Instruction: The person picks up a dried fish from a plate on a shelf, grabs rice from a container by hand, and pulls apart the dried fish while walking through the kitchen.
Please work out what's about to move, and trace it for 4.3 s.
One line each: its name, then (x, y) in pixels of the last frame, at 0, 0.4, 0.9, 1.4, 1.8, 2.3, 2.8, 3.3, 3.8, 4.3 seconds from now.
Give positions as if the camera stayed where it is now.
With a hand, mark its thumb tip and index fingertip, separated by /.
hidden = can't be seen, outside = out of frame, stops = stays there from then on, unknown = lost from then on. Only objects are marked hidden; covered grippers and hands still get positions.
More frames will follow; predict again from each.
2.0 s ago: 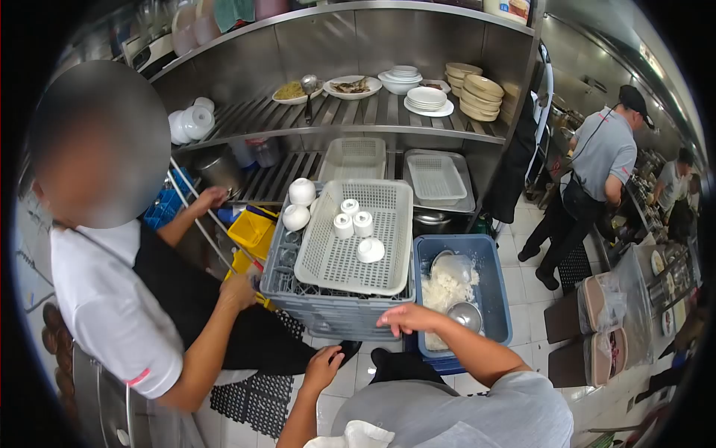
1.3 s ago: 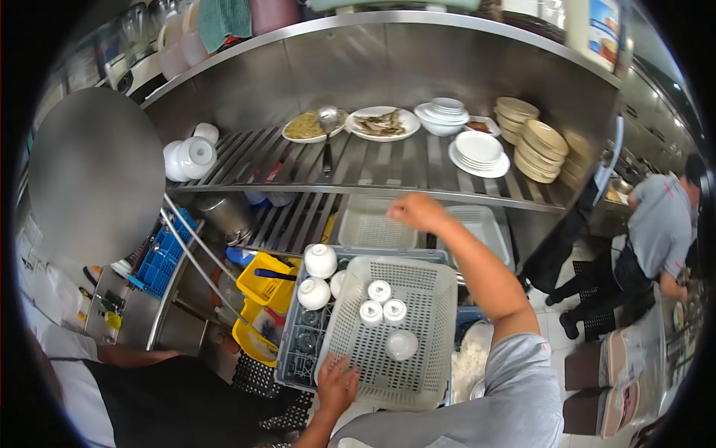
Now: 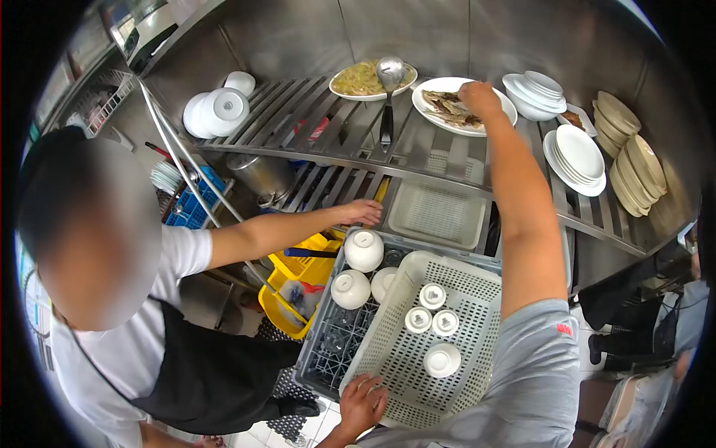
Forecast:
dried fish: (454, 104) (458, 104) (469, 68) (509, 388) outside outside hidden hidden hidden hidden
left hand: (383, 393)/(383, 387) (385, 391)/(384, 387) (384, 395)/(384, 390) (413, 422)/(422, 403) outside outside unknown
right hand: (465, 87)/(465, 88) (458, 105)/(461, 101) (483, 87)/(488, 79) (509, 391)/(507, 377) outside outside unknown

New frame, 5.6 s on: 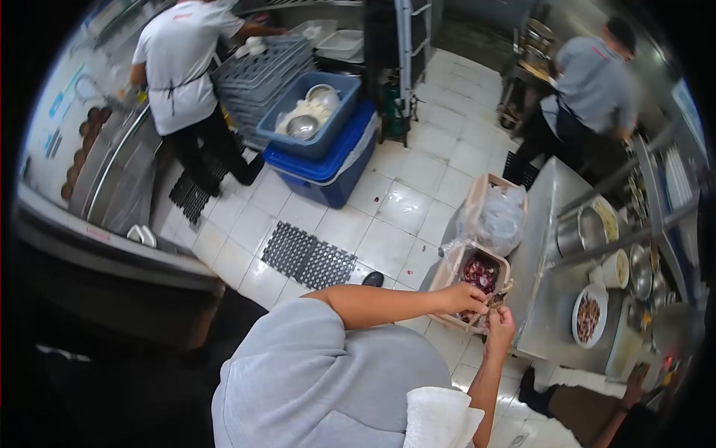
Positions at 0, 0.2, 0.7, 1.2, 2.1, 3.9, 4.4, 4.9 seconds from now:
dried fish: (493, 300) (458, 257) (344, 156) (305, 118) (312, 218) (380, 185) (392, 205) (426, 242)
clump of white rice: hidden hidden hidden hidden hidden hidden (286, 74) (282, 181)
left hand: (485, 309)/(489, 308) (446, 260)/(453, 261) (335, 158)/(345, 158) (296, 119)/(304, 118) (314, 215)/(316, 218) (379, 181)/(382, 186) (394, 199)/(399, 201) (424, 240)/(425, 241)
right hand: (493, 306)/(492, 304) (460, 264)/(460, 261) (348, 157)/(351, 158) (308, 112)/(307, 115) (307, 5)/(302, 7) (306, 108)/(304, 107) (281, 74)/(281, 77) (269, 185)/(275, 190)

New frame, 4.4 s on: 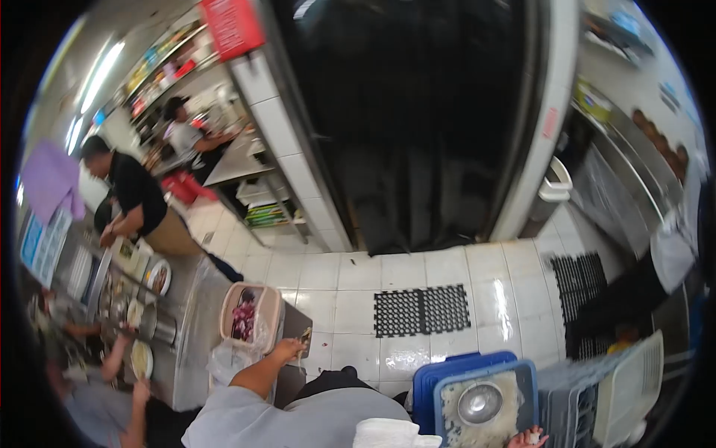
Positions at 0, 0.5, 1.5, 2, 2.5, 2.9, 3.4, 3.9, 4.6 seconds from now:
dried fish: (305, 339) (276, 324) (241, 250) (218, 215) (203, 182) (192, 184) (186, 211) (181, 232) (174, 258)
clump of white rice: (535, 438) (411, 305) (262, 186) (225, 178) (208, 161) (201, 153) (210, 152) (196, 171) (164, 217)
left hand: (305, 344)/(301, 345) (277, 324)/(278, 327) (243, 252)/(242, 257) (219, 216)/(217, 220) (204, 182)/(203, 184) (194, 182)/(195, 184) (187, 210)/(188, 211) (181, 230)/(183, 232) (176, 254)/(177, 256)
right hand: (543, 433)/(538, 429) (418, 291)/(410, 291) (264, 185)/(259, 186) (226, 177)/(223, 179) (209, 159)/(206, 160) (202, 152)/(199, 153) (211, 150)/(207, 153) (197, 169)/(195, 173) (164, 215)/(162, 220)

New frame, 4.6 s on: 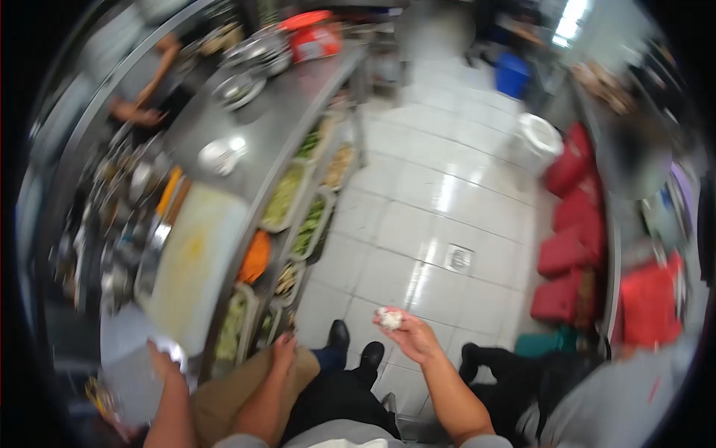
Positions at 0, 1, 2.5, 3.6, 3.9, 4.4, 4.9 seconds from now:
dried fish: (291, 325) (275, 305) (375, 213) (445, 55) (416, 50) (434, 38) (444, 34)
clump of white rice: (389, 319) (470, 221) (484, 82) hidden hidden hidden hidden
left hand: (296, 336)/(294, 335) (285, 309)/(275, 305) (383, 211)/(373, 218) (446, 55)/(441, 57) (422, 54)/(418, 53) (437, 38)/(432, 41) (449, 35)/(447, 38)
right hand: (396, 323)/(384, 308) (475, 223)/(462, 212) (488, 81)/(479, 80) outside (508, 15)/(499, 13) outside (469, 26)/(468, 34)

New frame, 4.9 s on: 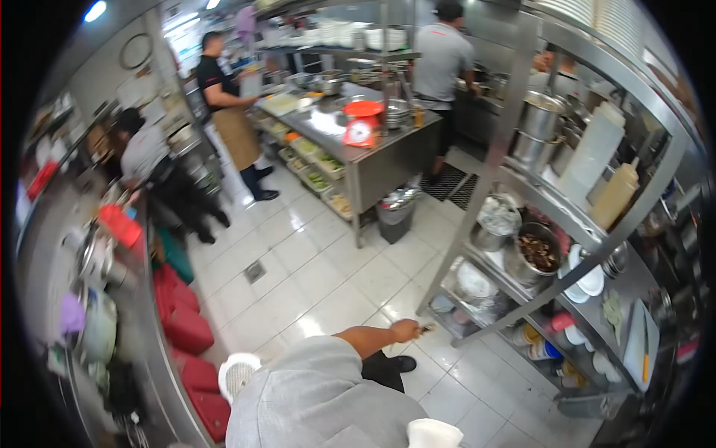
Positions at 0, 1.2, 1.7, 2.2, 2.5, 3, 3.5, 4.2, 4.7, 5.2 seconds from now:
dried fish: (424, 329) (317, 350) (345, 342) (422, 400) (450, 389) (569, 349) (609, 330) (617, 311) (602, 302) (589, 314)
left hand: (417, 336)/(414, 332) (324, 353)/(321, 348) (337, 351)/(339, 349) (416, 408)/(417, 399) (445, 396)/(447, 387) (569, 346)/(569, 347) (605, 334)/(604, 331) (615, 318)/(612, 315) (603, 301)/(599, 303) (589, 314)/(586, 314)
right hand: (468, 428)/(454, 421) (493, 443)/(395, 379) outside/(364, 439) unknown

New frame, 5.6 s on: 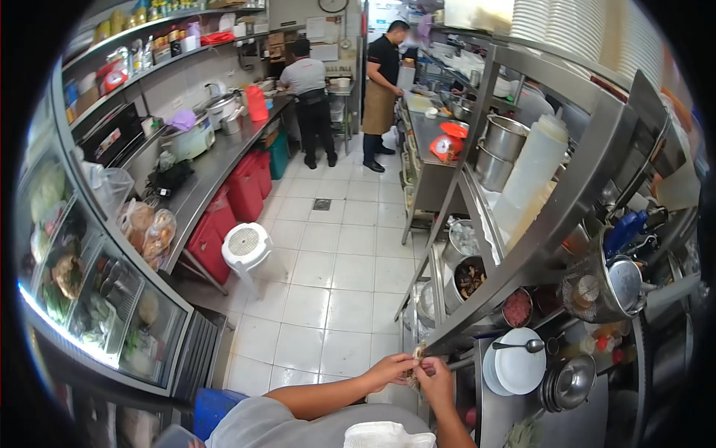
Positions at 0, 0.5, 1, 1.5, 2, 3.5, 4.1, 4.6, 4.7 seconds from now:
dried fish: (417, 361) (411, 389) (413, 401) (424, 407) (422, 413) (434, 410) (391, 396) (391, 404) (395, 406)
small piece of dried fish: hidden hidden hidden hidden hidden hidden (449, 399) outside hidden
left hand: (416, 358)/(419, 360) (409, 385)/(410, 385) (411, 398)/(413, 397) (418, 400)/(423, 399) (415, 403)/(421, 403) (433, 403)/(433, 400) (383, 387)/(386, 387) (385, 394)/(387, 395) (389, 396)/(392, 397)
right hand: (418, 364)/(425, 359) (415, 390)/(418, 385) (419, 402)/(421, 395) (428, 403)/(429, 399) (425, 404)/(424, 400) (442, 407)/(439, 405) (453, 400)/(445, 394) outside outside

